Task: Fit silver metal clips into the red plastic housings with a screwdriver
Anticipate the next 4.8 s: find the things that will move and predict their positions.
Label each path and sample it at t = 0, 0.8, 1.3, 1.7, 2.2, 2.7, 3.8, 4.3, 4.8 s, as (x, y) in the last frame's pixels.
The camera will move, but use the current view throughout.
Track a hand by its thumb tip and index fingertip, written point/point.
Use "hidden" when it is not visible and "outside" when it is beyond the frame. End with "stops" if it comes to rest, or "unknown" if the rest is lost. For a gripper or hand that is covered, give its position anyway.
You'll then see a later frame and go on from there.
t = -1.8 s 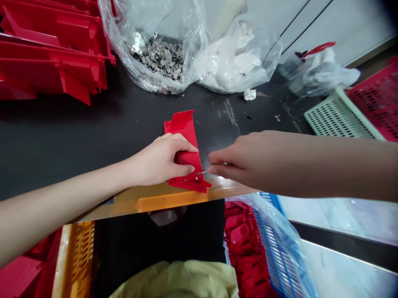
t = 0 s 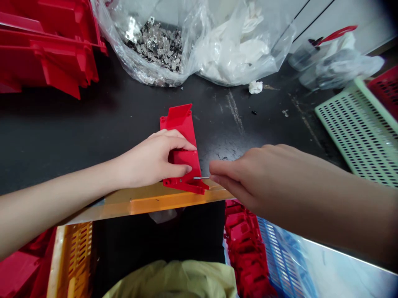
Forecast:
small screwdriver with blue and red handle: (209, 177) (208, 178) (204, 177) (213, 173) (224, 169) (212, 178) (209, 179) (208, 179) (209, 176)
left hand: (186, 168)/(196, 156) (186, 168)/(196, 157) (188, 169)/(195, 158) (187, 169)/(196, 162) (197, 180)/(196, 156) (193, 170)/(197, 155) stops
right hand: (221, 178)/(227, 184) (226, 181)/(229, 186) (234, 190)/(234, 191) unknown

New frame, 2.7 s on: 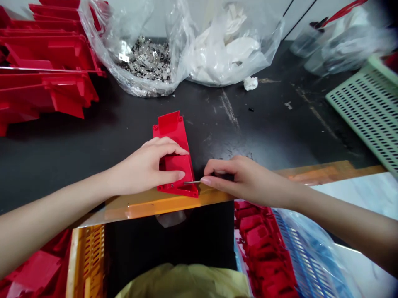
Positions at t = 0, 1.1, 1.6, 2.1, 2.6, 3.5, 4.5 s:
small screwdriver with blue and red handle: (203, 181) (200, 182) (199, 183) (200, 179) (199, 180) (242, 166) hidden
left hand: (183, 175)/(188, 159) (183, 176)/(188, 159) (182, 175)/(189, 159) (182, 175)/(188, 158) (188, 182)/(187, 159) (188, 172)/(183, 163) unknown
right hand: (202, 181)/(208, 186) (200, 180)/(213, 193) (199, 180)/(216, 192) (198, 179)/(216, 190) (199, 180)/(213, 193) (220, 172)/(221, 178) unknown

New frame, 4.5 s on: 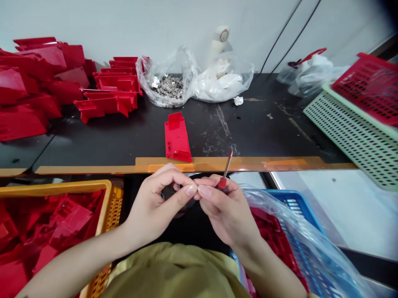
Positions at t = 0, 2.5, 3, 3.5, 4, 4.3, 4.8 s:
red plastic housing: (103, 107) (103, 107) (115, 108) (129, 133) (187, 143) (190, 146) (187, 152)
small screwdriver with blue and red handle: (224, 178) (185, 191) (195, 170) (205, 149) (216, 128) (216, 119) (216, 119)
right hand: (198, 186)/(196, 183) (178, 191)/(178, 198) unknown

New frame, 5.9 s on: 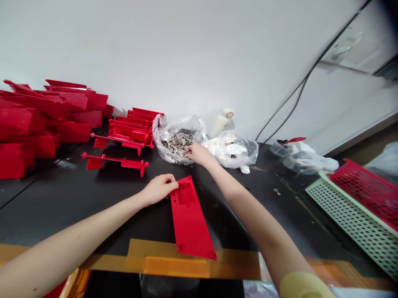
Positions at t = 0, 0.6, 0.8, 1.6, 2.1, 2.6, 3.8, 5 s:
silver metal clip: hidden (189, 150) (191, 156) (189, 175) (189, 170) (186, 178) (185, 183) (185, 182)
right hand: (185, 154)/(187, 152) (186, 150)/(187, 150) (191, 154)/(188, 152) (193, 175)/(184, 172) (188, 168)/(188, 166) (187, 182)/(181, 178) (191, 180)/(188, 184) (191, 179)/(188, 182)

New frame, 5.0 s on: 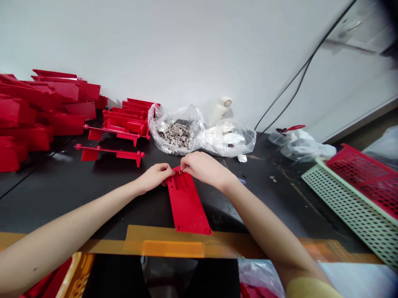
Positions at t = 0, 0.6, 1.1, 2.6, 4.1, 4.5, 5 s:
right hand: (187, 168)/(184, 171) (231, 139)/(233, 144) (223, 147)/(226, 146) (176, 163)/(177, 160) (177, 168)/(177, 171) stops

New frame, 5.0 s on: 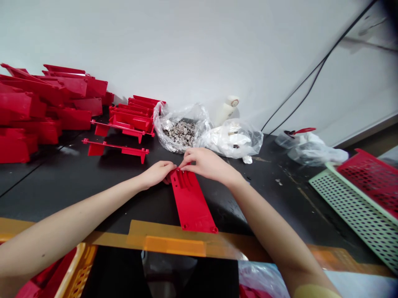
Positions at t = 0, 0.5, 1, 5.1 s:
red plastic housing: (192, 202) (192, 200) (192, 203) (201, 192)
left hand: (179, 165)/(177, 173) (183, 172)/(172, 175) (176, 169)/(175, 176) (186, 170)/(176, 177)
right hand: (184, 165)/(181, 168) (212, 158)/(209, 159) (178, 171)/(179, 171) unknown

